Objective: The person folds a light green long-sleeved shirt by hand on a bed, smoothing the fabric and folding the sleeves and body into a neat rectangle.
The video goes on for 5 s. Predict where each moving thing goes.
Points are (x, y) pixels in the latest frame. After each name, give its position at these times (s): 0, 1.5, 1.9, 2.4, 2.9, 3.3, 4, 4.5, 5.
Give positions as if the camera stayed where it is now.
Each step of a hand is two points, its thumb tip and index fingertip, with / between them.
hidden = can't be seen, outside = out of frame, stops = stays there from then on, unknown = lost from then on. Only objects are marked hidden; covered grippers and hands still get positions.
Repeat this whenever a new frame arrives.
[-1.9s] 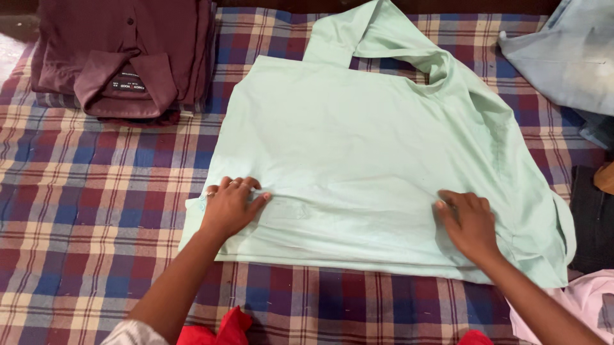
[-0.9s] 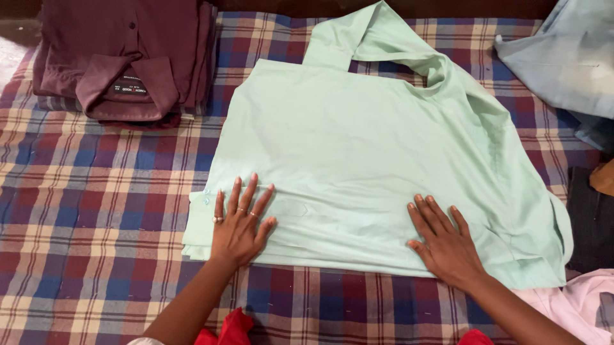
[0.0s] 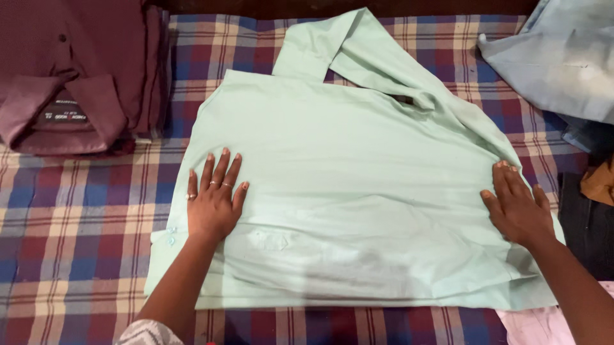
light green long-sleeved shirt: (350, 187) (360, 197) (361, 198) (374, 196) (364, 198) (361, 211) (358, 213) (365, 217) (353, 219)
left hand: (245, 185)/(238, 157) (271, 130)/(265, 101) (269, 121)/(266, 92) (228, 112)/(227, 97) (220, 116)/(217, 105) (199, 173)/(222, 162) (265, 184)/(267, 157) (294, 155)/(296, 135) (325, 145)/(328, 140)
right hand: (486, 190)/(500, 163) (491, 161)/(487, 147) (471, 138)/(496, 104) (527, 103)/(530, 100) (503, 118)/(523, 109) (527, 176)/(530, 159) (456, 190)/(448, 166) (425, 145)/(440, 124) (395, 220)/(382, 207)

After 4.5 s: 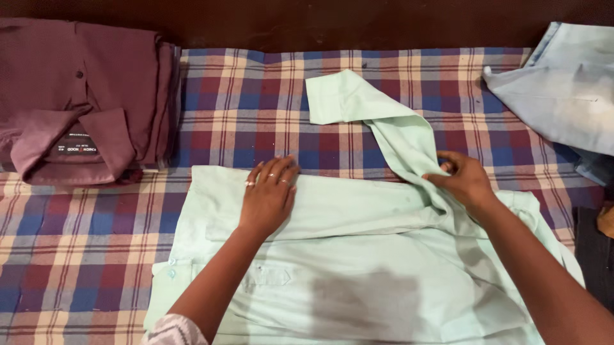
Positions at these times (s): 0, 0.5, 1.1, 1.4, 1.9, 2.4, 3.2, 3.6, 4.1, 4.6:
light green long-sleeved shirt: (365, 251) (352, 254) (349, 250) (354, 255) (365, 257) (365, 257) (354, 253) (357, 253) (358, 256) (368, 259)
left hand: (293, 187)/(295, 168) (324, 177)/(327, 171) (343, 171)/(355, 156) (312, 177)/(311, 160) (253, 236)/(253, 227) (248, 183)/(237, 160) (243, 212)/(236, 184) (222, 205)/(195, 198) (203, 197)/(188, 181) (256, 218)/(246, 190)
right hand: (425, 177)/(440, 156) (395, 257)/(381, 244) (432, 230)/(427, 220) (450, 243)/(461, 222) (486, 256)/(484, 235) (468, 189)/(477, 175) (425, 253)/(442, 237) (448, 262)/(457, 263) (435, 279)/(446, 275) (534, 205)/(524, 218)

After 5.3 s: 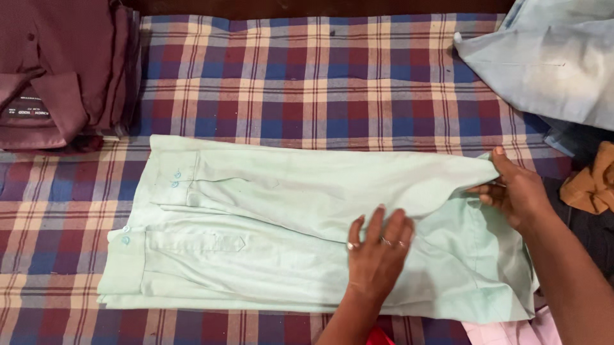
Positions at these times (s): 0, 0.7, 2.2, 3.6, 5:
light green long-sleeved shirt: (324, 230) (323, 233) (325, 228) (319, 237) (313, 238)
left hand: (398, 229)/(408, 218) (396, 216)/(393, 188) (436, 250)/(432, 205) (408, 160)/(403, 151) (431, 209)/(436, 176)
right hand: (497, 151)/(480, 167) (502, 157)/(532, 156) (476, 197)/(500, 173) (503, 148)/(505, 146) (475, 187)/(507, 163)

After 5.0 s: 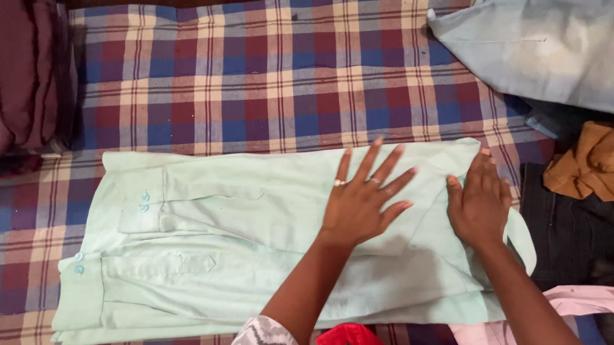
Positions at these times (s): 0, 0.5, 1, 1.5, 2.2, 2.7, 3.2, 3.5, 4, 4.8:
light green long-sleeved shirt: (293, 240) (295, 239) (299, 238) (302, 241) (311, 233) (297, 231) (301, 234) (308, 230) (301, 234) (301, 233)
left hand: (409, 204)/(413, 170) (397, 215)/(390, 167) (310, 204)/(304, 171) (214, 211)/(210, 177) (219, 210)/(213, 175) (174, 183)/(146, 173) (162, 182)/(147, 175) (179, 184)/(157, 181) (143, 182)/(124, 165) (201, 207)/(197, 176)
right hand: (454, 179)/(485, 152) (433, 195)/(455, 160) (379, 188)/(401, 155) (365, 197)/(387, 157) (289, 217)/(298, 180) (294, 213)/(306, 179) (282, 220)/(299, 191) (284, 220)/(298, 191) (286, 217)/(303, 187) (371, 199)/(406, 175)

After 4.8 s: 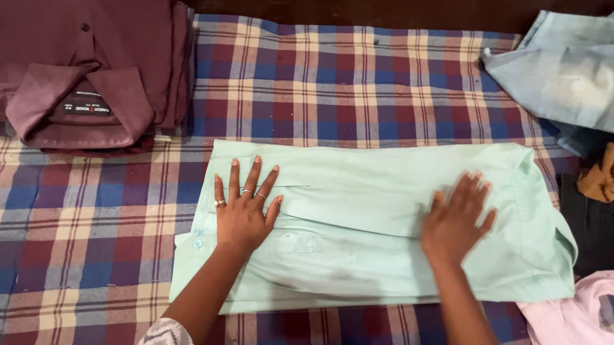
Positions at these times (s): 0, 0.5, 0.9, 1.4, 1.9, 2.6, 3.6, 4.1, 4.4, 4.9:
light green long-sleeved shirt: (374, 225) (373, 224) (377, 225) (382, 221) (389, 224) (392, 225) (383, 227) (392, 227) stops
left hand: (279, 198)/(276, 168) (335, 216)/(338, 181) (253, 224)/(260, 192) (249, 225)/(256, 193) (190, 238)/(170, 222) (209, 233)/(189, 224) (237, 194)/(200, 199) (223, 193)/(200, 192) (222, 190)/(203, 192) (229, 192)/(204, 186)
right hand: (435, 197)/(468, 176) (376, 210)/(383, 183) (376, 211)/(383, 185) (375, 210)/(384, 184) (375, 221)/(387, 194) (392, 242)/(401, 212) (335, 233)/(342, 208) stops

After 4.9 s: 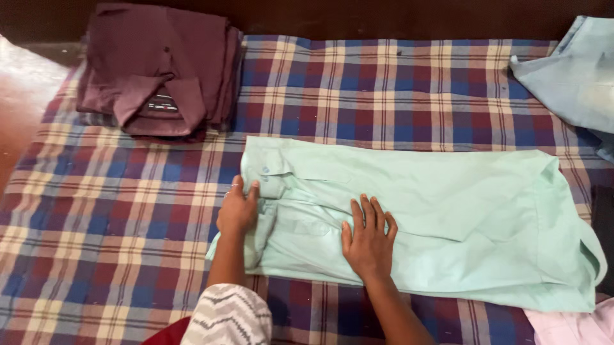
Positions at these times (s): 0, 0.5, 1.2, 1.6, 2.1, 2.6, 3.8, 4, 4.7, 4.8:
light green long-sleeved shirt: (408, 222) (440, 227) (453, 223) (452, 222) (406, 223) (405, 225) (406, 228) (415, 232) stops
left hand: (256, 183)/(237, 177) (309, 152)/(288, 144) (374, 165)/(369, 164) (355, 194)/(335, 196) (316, 196)/(293, 173) (344, 222)/(335, 194) (321, 178)/(302, 160) (309, 157)/(293, 154) (326, 170)/(312, 165) (324, 170)/(313, 166)
right hand: (345, 224)/(355, 202) (390, 180)/(378, 179) (452, 181)/(445, 195) (425, 205)/(444, 185) (390, 204)/(397, 210) (415, 196)/(420, 196) (373, 182)/(387, 166) (340, 147)/(341, 137) (316, 137)/(331, 140) (313, 132)/(330, 138)

